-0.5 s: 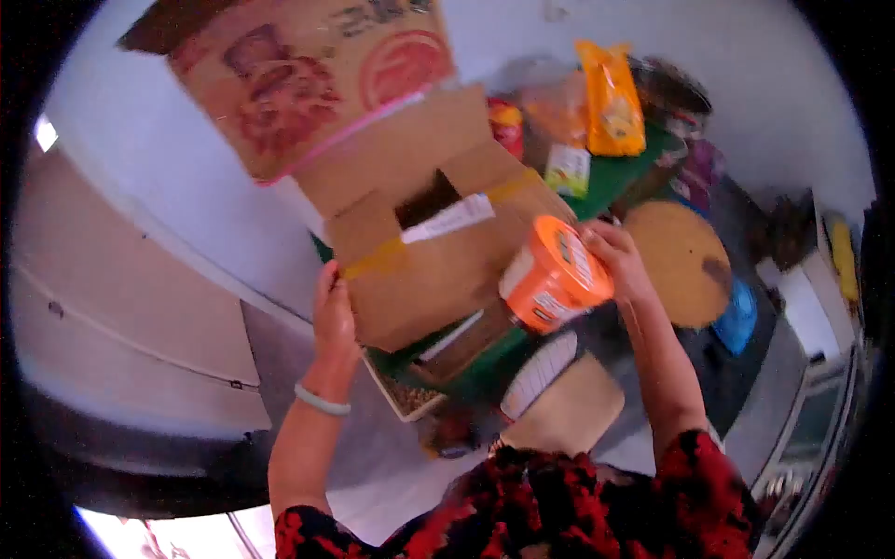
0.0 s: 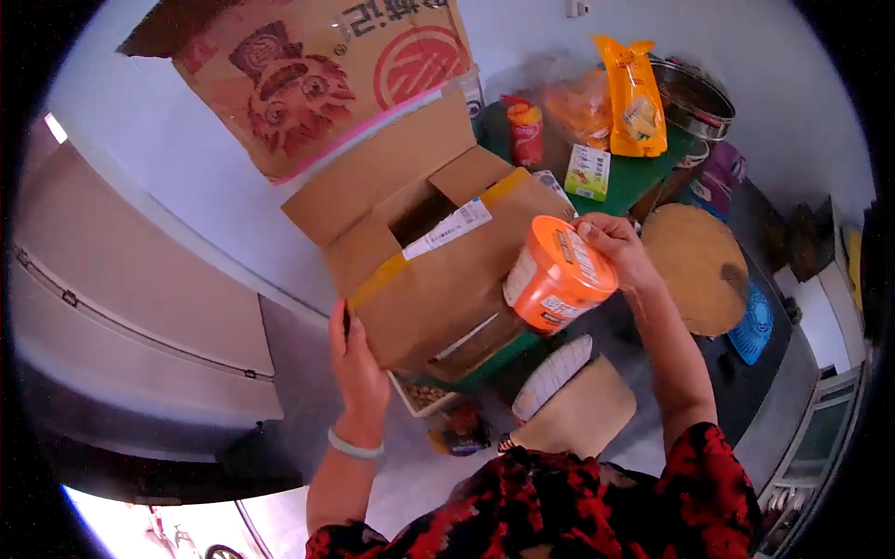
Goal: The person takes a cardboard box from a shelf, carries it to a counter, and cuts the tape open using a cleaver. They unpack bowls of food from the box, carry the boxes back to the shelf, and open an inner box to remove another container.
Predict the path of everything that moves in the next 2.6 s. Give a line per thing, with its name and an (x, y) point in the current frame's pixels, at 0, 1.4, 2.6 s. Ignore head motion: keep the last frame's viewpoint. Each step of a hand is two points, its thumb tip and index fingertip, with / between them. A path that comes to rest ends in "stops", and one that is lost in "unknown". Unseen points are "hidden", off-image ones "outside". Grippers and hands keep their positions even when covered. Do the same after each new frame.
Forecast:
orange instant noodle bowl: (559, 275) (626, 157) hidden
cardboard box with red cartoon print: (324, 81) (324, 81) (364, 168)
plain cardboard box with yellow tape: (431, 259) (434, 232) (434, 232)
left hand: (357, 321)/(349, 298) (228, 181)/(220, 180) (332, 283)/(285, 237)
right hand: (583, 225)/(573, 232) (658, 152)/(652, 152) (589, 101)/(563, 96)

